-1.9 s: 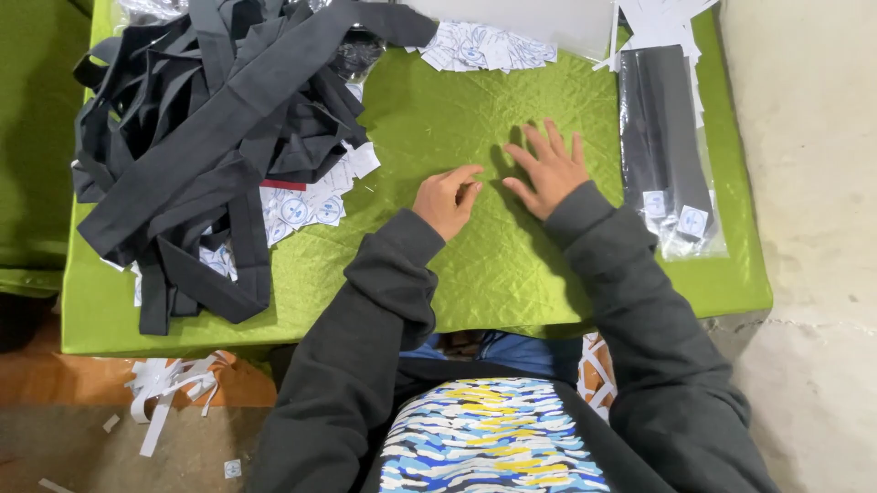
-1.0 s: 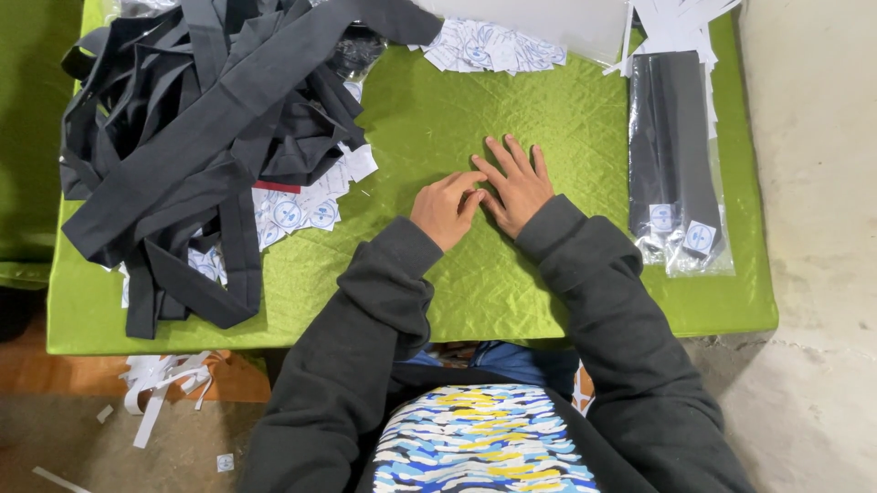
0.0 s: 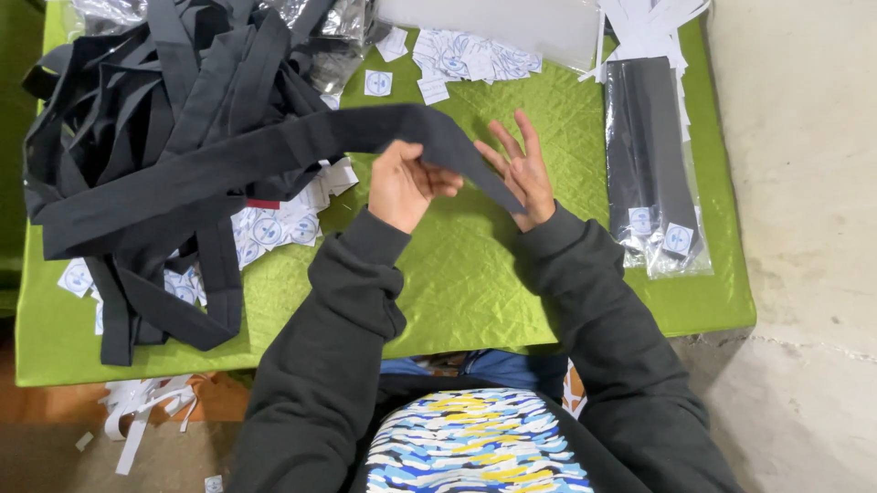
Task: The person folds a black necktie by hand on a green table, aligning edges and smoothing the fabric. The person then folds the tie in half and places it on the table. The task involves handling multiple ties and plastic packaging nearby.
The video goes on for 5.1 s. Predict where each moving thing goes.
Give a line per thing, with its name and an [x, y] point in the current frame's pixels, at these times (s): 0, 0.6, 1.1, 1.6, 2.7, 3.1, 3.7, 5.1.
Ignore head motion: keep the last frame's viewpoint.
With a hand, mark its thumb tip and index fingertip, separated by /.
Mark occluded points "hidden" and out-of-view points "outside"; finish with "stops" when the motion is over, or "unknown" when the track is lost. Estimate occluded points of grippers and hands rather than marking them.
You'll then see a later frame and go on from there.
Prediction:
black necktie: [219, 167] [220, 176] [211, 184] [214, 180] [212, 182] [211, 180] [221, 192] [233, 203]
left hand: [414, 145]/[444, 152] [432, 149]/[452, 139] [383, 176]/[370, 157] [443, 156]/[429, 149] [453, 167]/[442, 134] [427, 154]/[449, 187] [469, 175]/[462, 153] [443, 155]/[465, 202]
right hand: [514, 162]/[520, 113] [482, 152]/[463, 164] [389, 127]/[376, 109] [467, 173]/[452, 143] [471, 172]/[477, 124] [452, 185]/[450, 150] [458, 183]/[484, 111] [456, 183]/[470, 188]

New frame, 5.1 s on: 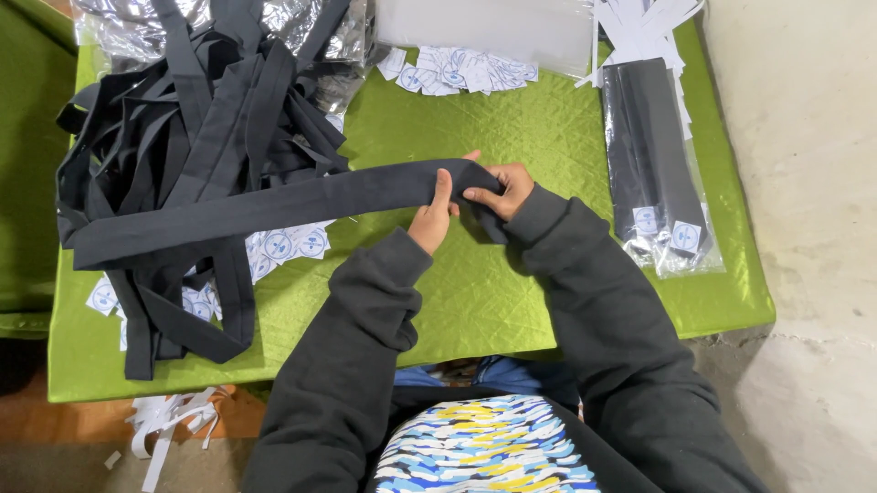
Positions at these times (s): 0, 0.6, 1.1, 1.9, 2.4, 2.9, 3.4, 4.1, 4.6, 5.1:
black necktie: [254, 212] [274, 214] [293, 217] [351, 226] [351, 225] [350, 225] [350, 222] [362, 200] [387, 186] [379, 137]
left hand: [449, 162]/[473, 207] [446, 174]/[429, 175] [478, 188]/[466, 180] [461, 172]/[463, 199] [445, 176]/[459, 190] [458, 179]/[470, 186] [457, 169]/[470, 157] [447, 184]/[448, 159] [463, 172]/[484, 166] [450, 165]/[469, 169]
right hand: [463, 190]/[477, 195] [464, 186]/[468, 198] [457, 196]/[467, 192] [451, 194]/[467, 201] [471, 177]/[482, 210] [473, 173]/[487, 209] [458, 194]/[478, 208] [447, 215]/[446, 199] [455, 200]/[468, 211] [459, 190]/[477, 217]

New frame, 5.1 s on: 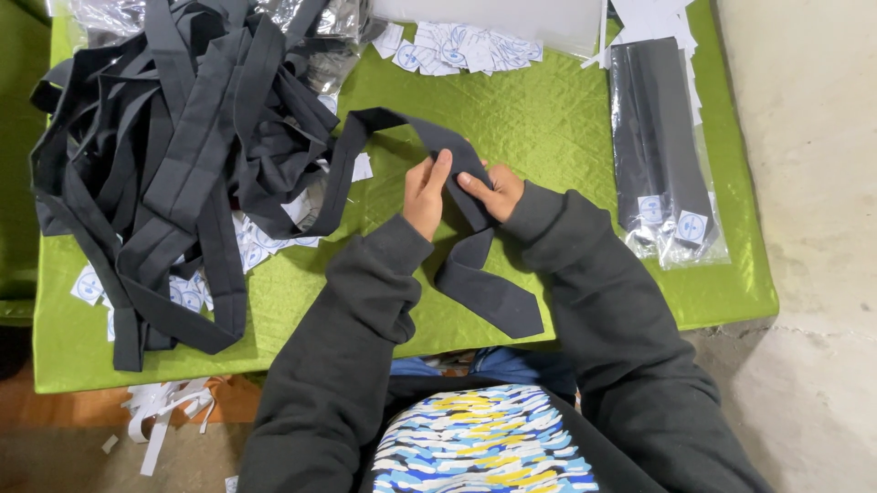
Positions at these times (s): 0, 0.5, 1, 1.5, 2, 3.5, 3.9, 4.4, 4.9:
black necktie: [377, 119] [378, 135] [376, 138] [395, 147] [396, 153] [384, 135] [429, 169] [417, 141] [468, 157]
left hand: [451, 149]/[470, 153] [454, 142]/[457, 166] [439, 139]/[446, 140] [448, 146]/[466, 159] [473, 164]/[481, 153] [413, 138]/[391, 126] [410, 155]/[451, 147] [351, 144]/[384, 106] [448, 164]/[453, 152]
right hand: [459, 174]/[478, 202] [462, 172]/[469, 204] [455, 173]/[469, 203] [454, 176]/[447, 182] [446, 206]/[452, 201] [549, 112]/[527, 144] [462, 177]/[478, 108] [451, 179]/[445, 188] [469, 164]/[462, 121]

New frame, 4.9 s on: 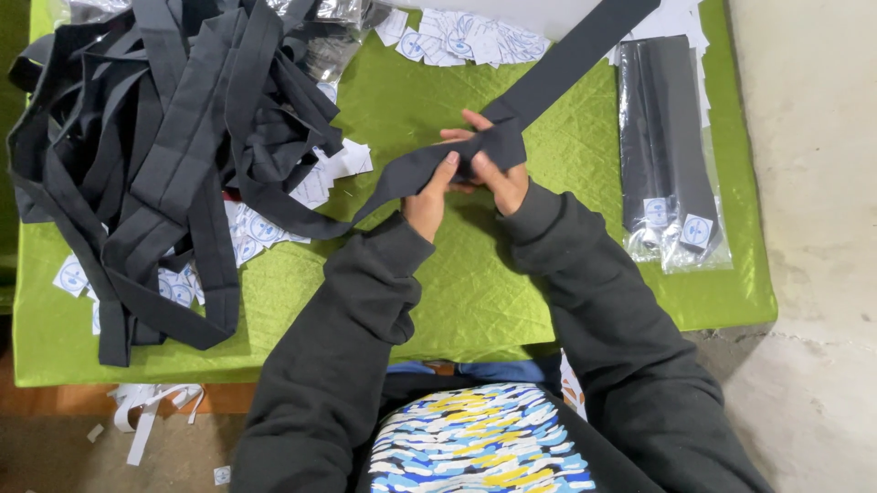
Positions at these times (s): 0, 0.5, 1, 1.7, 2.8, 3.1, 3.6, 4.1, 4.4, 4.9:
black necktie: [473, 149] [479, 149] [497, 162] [521, 158] [545, 161] [552, 159] [552, 163] [560, 167] [569, 153] [571, 163]
left hand: [452, 155]/[457, 143] [445, 152]/[462, 140] [419, 140]/[440, 123] [463, 159]/[467, 122] [437, 144]/[431, 116] [436, 142]/[445, 135] [447, 150]/[448, 134] [442, 150]/[433, 132] [439, 143]/[427, 143] [457, 151]/[456, 133]
right hand: [475, 156]/[468, 111] [497, 116]/[471, 130] [440, 171]/[436, 143] [461, 147]/[470, 185] [466, 157]/[450, 134] [481, 133]/[484, 130] [483, 137]/[442, 126] [446, 169]/[447, 169] [479, 139]/[454, 136] [481, 133]/[466, 133]

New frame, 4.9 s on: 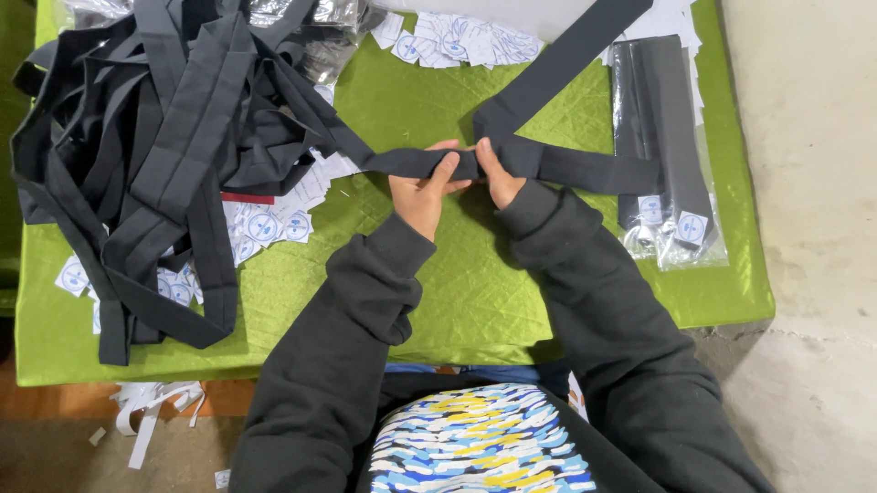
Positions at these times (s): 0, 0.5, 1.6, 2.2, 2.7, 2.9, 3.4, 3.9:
left hand: [455, 157]/[455, 139] [436, 152]/[445, 156] [434, 151]/[451, 146] [449, 155]/[452, 150] [452, 156]/[463, 164] [436, 151]/[466, 174] [442, 155]/[447, 149] [459, 162]/[445, 137]
right hand: [480, 140]/[465, 139] [481, 134]/[464, 171] [499, 137]/[481, 164] [470, 144]/[448, 141] [483, 134]/[464, 142] [481, 133]/[478, 135] [507, 119]/[481, 146] [463, 149]/[468, 150]

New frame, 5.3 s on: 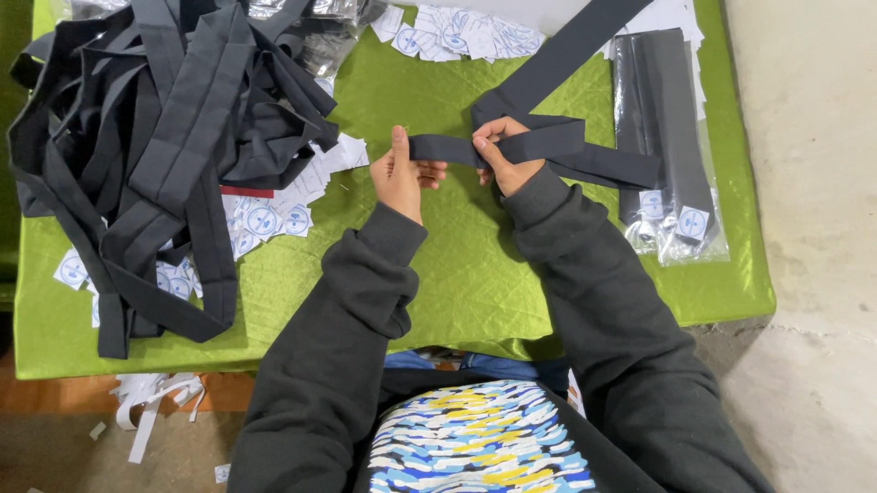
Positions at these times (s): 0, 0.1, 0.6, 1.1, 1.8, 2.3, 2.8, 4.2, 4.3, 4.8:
left hand: [396, 131]/[435, 151] [390, 131]/[424, 150] [486, 191]/[438, 113] [403, 140]/[443, 124] [447, 147]/[458, 168] [428, 144]/[447, 149] [444, 143]/[455, 169] [443, 151]/[447, 146] [450, 149]/[442, 147] [446, 141]/[457, 168]
right hand: [476, 137]/[475, 136] [478, 137]/[476, 136] [511, 128]/[467, 123] [484, 133]/[481, 119] [469, 140]/[465, 175] [500, 127]/[471, 146] [502, 133]/[477, 113] [480, 145]/[465, 133] [482, 142]/[472, 135] [476, 143]/[473, 165]

